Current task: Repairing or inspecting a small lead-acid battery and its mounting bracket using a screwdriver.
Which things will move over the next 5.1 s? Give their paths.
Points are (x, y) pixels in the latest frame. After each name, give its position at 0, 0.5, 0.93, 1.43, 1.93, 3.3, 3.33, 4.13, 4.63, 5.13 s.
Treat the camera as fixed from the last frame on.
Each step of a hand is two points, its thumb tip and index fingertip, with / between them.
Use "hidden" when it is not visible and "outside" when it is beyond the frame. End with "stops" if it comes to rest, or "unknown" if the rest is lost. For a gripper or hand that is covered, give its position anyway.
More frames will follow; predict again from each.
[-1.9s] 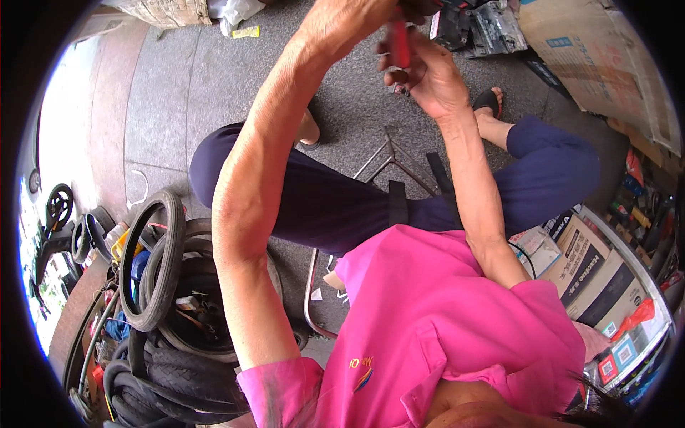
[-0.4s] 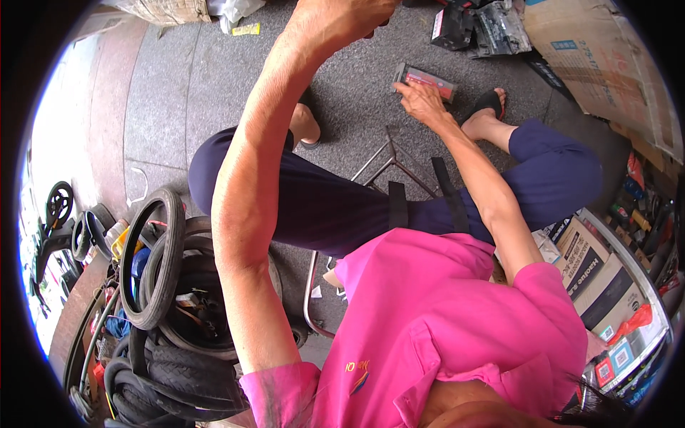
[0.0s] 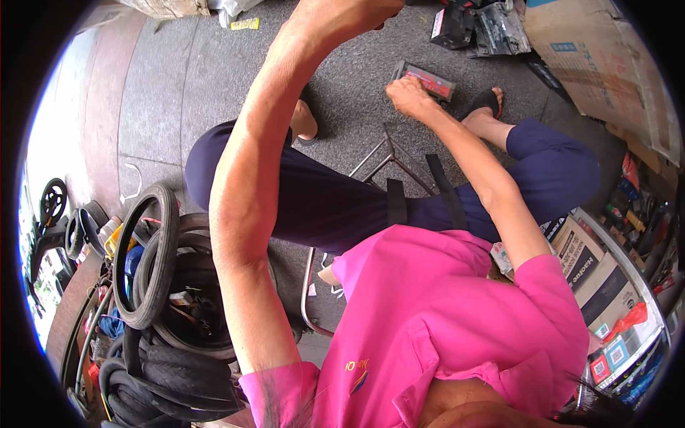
red-handled screwdriver: hidden (364, 35) (376, 45) (345, 39) (376, 51) (448, 92) (449, 91) (450, 105) (460, 98) (460, 91)
left hand: outside outside (414, 3)/(429, 8) (409, 2)/(395, 13) (426, 28)/(415, 31) outside outside (422, 7)/outside (418, 12)/(425, 11) (407, 5)/(421, 9)
right hand: (393, 94)/(394, 95) (419, 56)/(415, 56) (386, 51)/(378, 58) (392, 76)/(387, 77) (427, 46)/(427, 40) (462, 130)/(449, 115) (462, 129)/(450, 115) (471, 135)/(450, 130) (476, 140)/(474, 134) (478, 136)/(479, 124)

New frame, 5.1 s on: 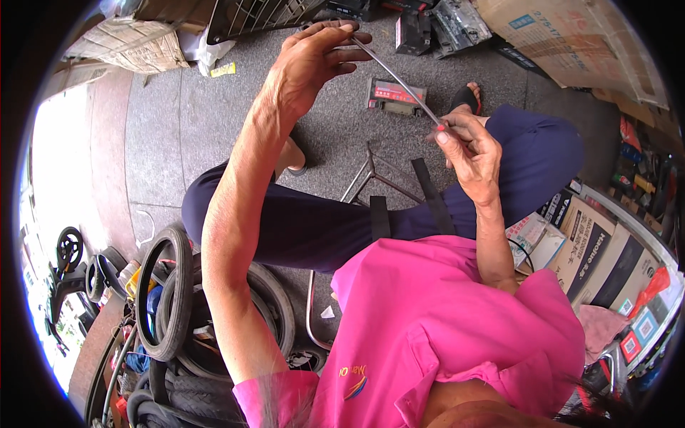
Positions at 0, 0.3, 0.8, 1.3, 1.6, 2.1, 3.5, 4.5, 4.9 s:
red-handled screwdriver: (414, 96) (417, 105) (421, 115) (442, 108) (433, 100) (410, 94) (400, 117) (389, 107) (398, 111)
left hand: (341, 29)/(357, 28) (350, 46)/(356, 44) (357, 68)/(364, 61) (359, 101)/(365, 91) (360, 106)/(362, 98) (365, 107)/(375, 95) (371, 111)/(372, 107) (370, 119)/(367, 108) (377, 138)/(378, 123)
right hand: (441, 136)/(442, 124) (445, 142)/(446, 130) (451, 142)/(451, 133) (469, 113)/(479, 94) (449, 98)/(462, 78) (411, 94)/(420, 87) (405, 131)/(408, 117) (390, 113)/(395, 97) (401, 111)/(408, 99)

